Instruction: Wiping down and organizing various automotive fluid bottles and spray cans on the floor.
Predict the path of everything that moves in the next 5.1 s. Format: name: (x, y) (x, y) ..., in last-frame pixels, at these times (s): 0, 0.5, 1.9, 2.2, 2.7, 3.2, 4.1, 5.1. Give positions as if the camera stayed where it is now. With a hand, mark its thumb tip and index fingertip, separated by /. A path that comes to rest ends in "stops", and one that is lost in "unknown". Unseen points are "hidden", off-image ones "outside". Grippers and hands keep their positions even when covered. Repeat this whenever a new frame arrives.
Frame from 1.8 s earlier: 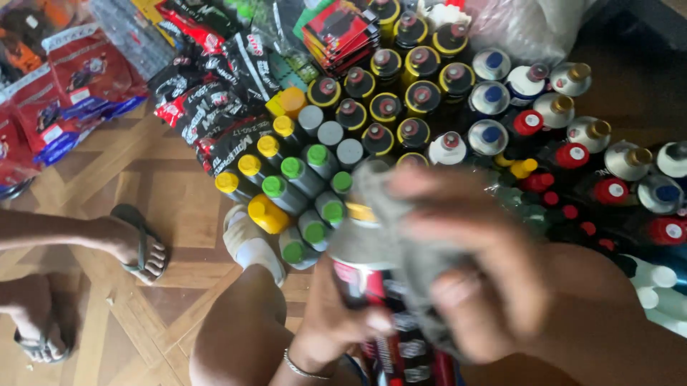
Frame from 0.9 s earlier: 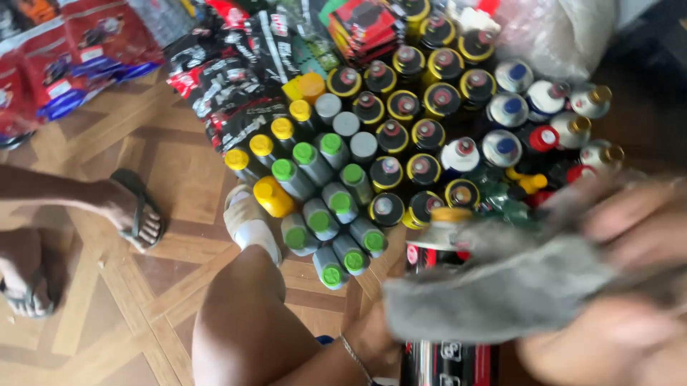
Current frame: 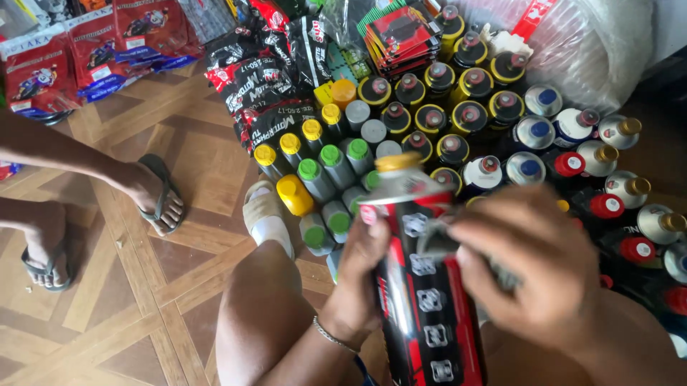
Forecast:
black and red oil can with gold cap: (424, 287) (427, 294) (374, 242) (362, 238) (370, 245) (450, 315) (354, 263) (448, 286)
grey cleaning rag: (462, 249) (470, 252) (451, 285) (465, 254) (447, 338) (527, 251) hidden (494, 180)
left hand: (382, 228)/(419, 198) (397, 258)/(400, 195) (297, 205)/(350, 186) (286, 198)/(332, 176) (276, 213)/(324, 184) (447, 289)/(427, 215) (266, 258)/(325, 194) (412, 254)/(440, 215)
right hand: (456, 252)/(459, 230) (456, 272)/(471, 254) (422, 334)/(418, 330) (455, 280)/(463, 271) (421, 362)/(431, 348) (452, 267)/(453, 275) (431, 261)/(375, 219) (471, 242)/(475, 202)

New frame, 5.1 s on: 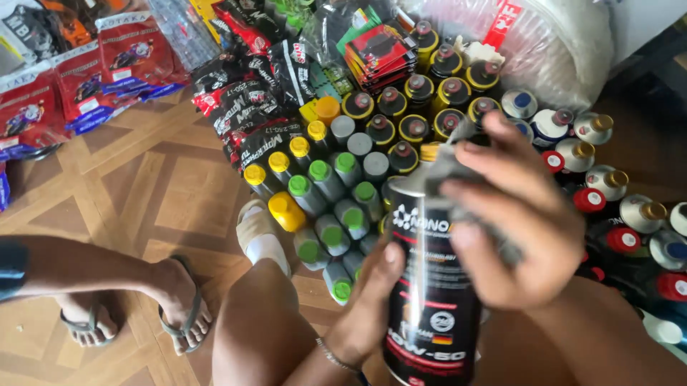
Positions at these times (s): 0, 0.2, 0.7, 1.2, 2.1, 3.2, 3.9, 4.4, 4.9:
black and red oil can with gold cap: (433, 279) (405, 256) (430, 279) (396, 256) (403, 271) (391, 258) (415, 263) (380, 222) (376, 230)
grey cleaning rag: (462, 172) (405, 205) (469, 164) (420, 200) (445, 178) (411, 213) (430, 196) (380, 310) (404, 293)
left hand: (394, 250)/(422, 212) (364, 221)/(419, 214) (377, 235)/(434, 235) (331, 228)/(393, 211) (344, 236)/(399, 226) (339, 227)/(395, 211) (368, 234)/(398, 204) (335, 221)/(358, 178) (323, 209)/(383, 207)
right hand: (447, 232)/(447, 194) (435, 258)/(417, 226) (493, 197)/(462, 172) (432, 259)/(425, 206) (462, 194)/(432, 187) (434, 244)/(426, 183) (434, 242)/(428, 218) (404, 337)/(396, 322) (403, 317)/(405, 306)

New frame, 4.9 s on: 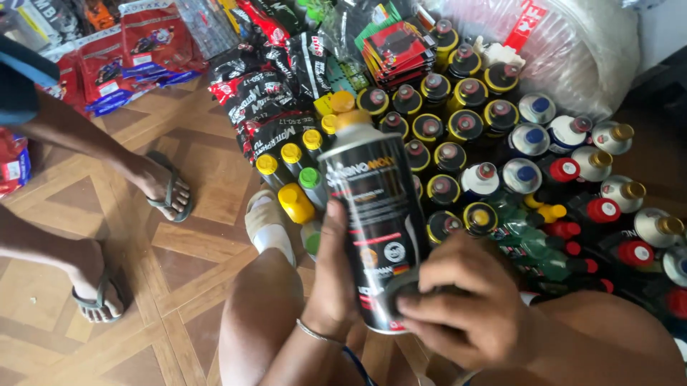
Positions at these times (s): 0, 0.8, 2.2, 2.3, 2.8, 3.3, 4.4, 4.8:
black and red oil can with gold cap: (381, 227) (398, 233) (383, 241) (380, 231) (388, 253) (444, 279) (399, 262) (431, 284)
grey cleaning rag: (406, 292) (443, 205) (426, 242) (413, 291) (418, 246) (478, 179) (481, 202) (482, 209)
left hand: (330, 204)/(390, 205) (354, 206)/(378, 178) (342, 223)/(358, 180) (337, 220)/(348, 164) (341, 237)/(361, 176) (421, 255)/(416, 193) (365, 236)/(362, 184) (406, 253)/(399, 205)
right hand: (404, 316)/(406, 304) (446, 221)/(443, 176) (422, 309)/(406, 281) (394, 363)/(383, 344) (426, 300)/(405, 282) (456, 213)/(468, 201) (432, 306)/(414, 273) (446, 202)/(443, 191)

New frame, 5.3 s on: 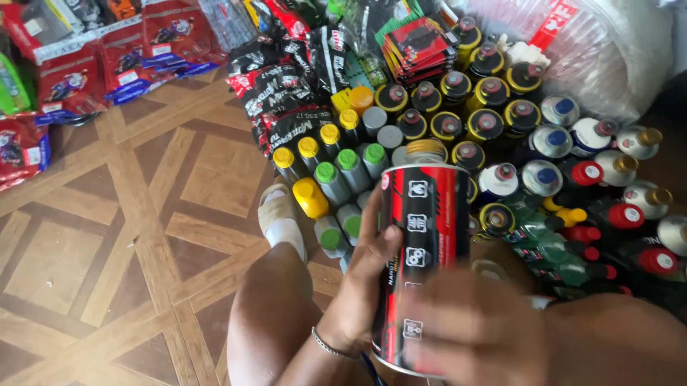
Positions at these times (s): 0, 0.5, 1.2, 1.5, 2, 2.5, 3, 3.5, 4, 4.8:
black and red oil can with gold cap: (422, 257) (428, 265) (411, 237) (437, 268) (432, 245) (518, 89) (531, 111) (525, 106) (521, 115) (510, 134)
grey cleaning rag: hidden hidden (428, 281) (489, 183) (484, 239) hidden hidden hidden hidden hidden
silver coolant can with blue cap: (540, 180) (540, 180) (540, 180) (540, 180) (540, 180) (540, 180) (540, 180) (540, 180) (540, 180) (534, 163)
left hand: (392, 229)/(391, 183) (405, 235)/(399, 186) (375, 215)/(372, 161) (420, 243)/(397, 179) (424, 306)/(434, 203) (396, 198)/(394, 170) (418, 206)/(420, 179) (414, 210)/(416, 185) (422, 222)/(425, 193) (459, 229)/(466, 201)
right hand: (429, 366)/(415, 355) (467, 281)/(458, 254) (432, 331)/(424, 301) (494, 205)/(484, 165) (454, 283)/(430, 182) (514, 111)/(540, 46) (531, 112)/(569, 76) (531, 108)/(570, 70) (509, 128)/(546, 94) (527, 170)/(554, 132)

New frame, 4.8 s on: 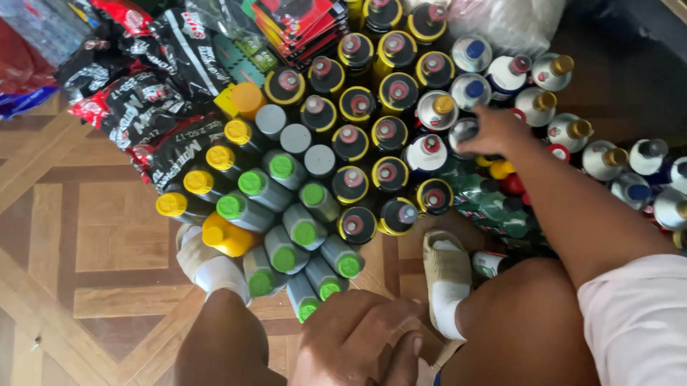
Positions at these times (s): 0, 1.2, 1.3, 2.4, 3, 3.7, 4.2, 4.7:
silver coolant can with blue cap: (464, 137) (468, 142) (472, 133) outside outside outside (322, 337) (266, 362)
left hand: (413, 336)/(413, 309) (409, 338)/(411, 310) (413, 344)/(415, 314) outside/(362, 311) outside/(366, 341) outside/(357, 328) outside/(315, 333) outside/(252, 330)
right hand: (460, 152)/(476, 105) (473, 161)/(478, 116) (485, 155)/(489, 107) outside outside outside outside outside

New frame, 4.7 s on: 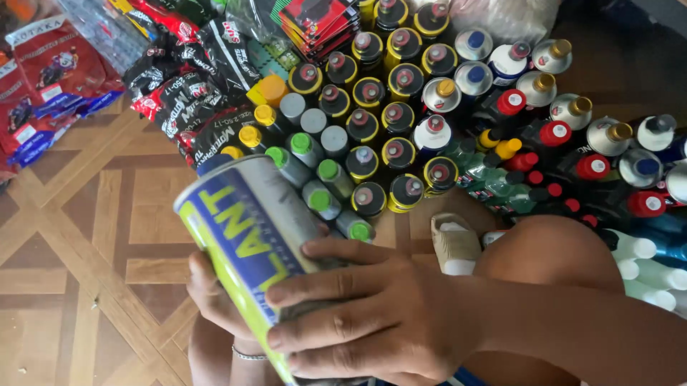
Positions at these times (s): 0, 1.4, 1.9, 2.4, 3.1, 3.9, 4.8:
grey cleaning rag: (317, 311) (338, 256) (356, 214) (401, 219) (365, 290) (367, 332) (356, 339)
silver coolant can with blue cap: (274, 263) (318, 265) (306, 252) (331, 232) (333, 224) (316, 220) (340, 235)
left hand: (190, 263)/(260, 219) (290, 249)/(242, 185) (276, 245)/(221, 184) (236, 258)/(253, 175) (269, 231)/(338, 199) (260, 228)/(323, 202) (298, 248)/(321, 193)
right hand: (334, 362)/(297, 369) (360, 262)/(328, 252) (351, 221)/(331, 179) (389, 244)/(353, 204) (364, 327)/(338, 273) (379, 334)/(373, 326) (365, 325)/(374, 315)

